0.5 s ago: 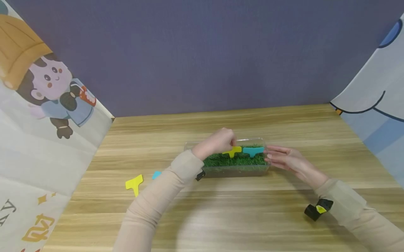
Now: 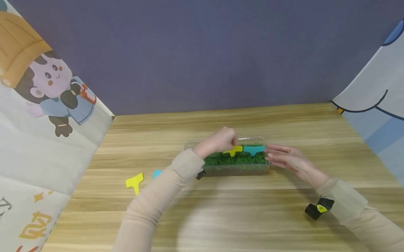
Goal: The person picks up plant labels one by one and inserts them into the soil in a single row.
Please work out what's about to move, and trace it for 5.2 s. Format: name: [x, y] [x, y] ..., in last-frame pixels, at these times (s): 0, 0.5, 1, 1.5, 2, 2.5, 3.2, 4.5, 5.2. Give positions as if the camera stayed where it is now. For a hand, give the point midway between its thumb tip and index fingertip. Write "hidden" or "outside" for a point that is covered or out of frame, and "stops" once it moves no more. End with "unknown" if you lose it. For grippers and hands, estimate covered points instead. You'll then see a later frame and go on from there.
yellow T-shaped plant label: [233, 150] [235, 144] [238, 134] [235, 143] stops
left hand: [232, 147] [238, 141] [244, 131] [237, 129] [207, 138] [187, 146] [172, 160] [171, 172] [171, 172]
right hand: [271, 151] [273, 143] [273, 132] [274, 132] [274, 143] stops

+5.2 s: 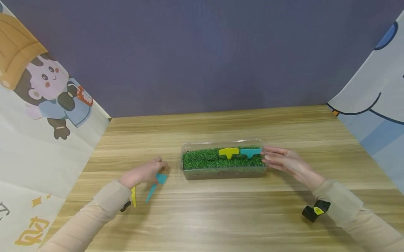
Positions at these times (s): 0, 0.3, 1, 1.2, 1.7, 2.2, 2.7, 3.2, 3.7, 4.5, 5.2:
blue T-shaped plant label: [158, 181] [158, 181] [159, 180] [159, 180] [162, 178] [165, 172] [166, 165] [166, 157] [170, 148] [184, 140] [199, 142]
left hand: [164, 178] [162, 180] [160, 181] [162, 180] [166, 177] [169, 171] [169, 164] [170, 155] [173, 146] [186, 137] [202, 140]

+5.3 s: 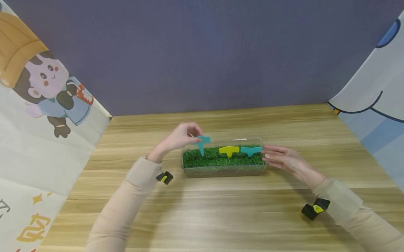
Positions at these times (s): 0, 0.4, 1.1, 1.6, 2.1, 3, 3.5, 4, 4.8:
blue T-shaped plant label: [201, 142] [206, 145] [209, 149] [209, 150] stops
left hand: [203, 139] [208, 142] [211, 146] [212, 149] stops

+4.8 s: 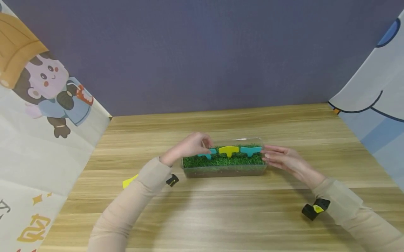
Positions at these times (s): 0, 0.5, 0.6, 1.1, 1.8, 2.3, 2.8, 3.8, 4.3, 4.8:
left hand: [213, 151] [206, 150] [204, 150] [190, 149] [165, 154] [151, 162] [144, 171] [137, 182] [136, 183] [132, 186]

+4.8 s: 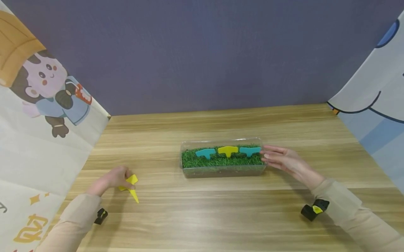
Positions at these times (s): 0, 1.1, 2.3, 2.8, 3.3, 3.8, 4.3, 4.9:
yellow T-shaped plant label: [130, 185] [138, 173] [151, 156] [160, 149] [171, 145] [177, 143] [183, 143] [187, 149]
left hand: [131, 186] [142, 173] [156, 155] [164, 147] [175, 143] [182, 142] [186, 142] [190, 149]

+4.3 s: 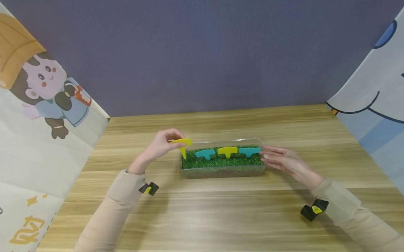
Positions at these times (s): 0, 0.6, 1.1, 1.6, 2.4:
yellow T-shaped plant label: [182, 144] [187, 150] [189, 152] [190, 155] [191, 157]
left hand: [186, 143] [190, 149] [191, 153] [191, 156] [192, 159]

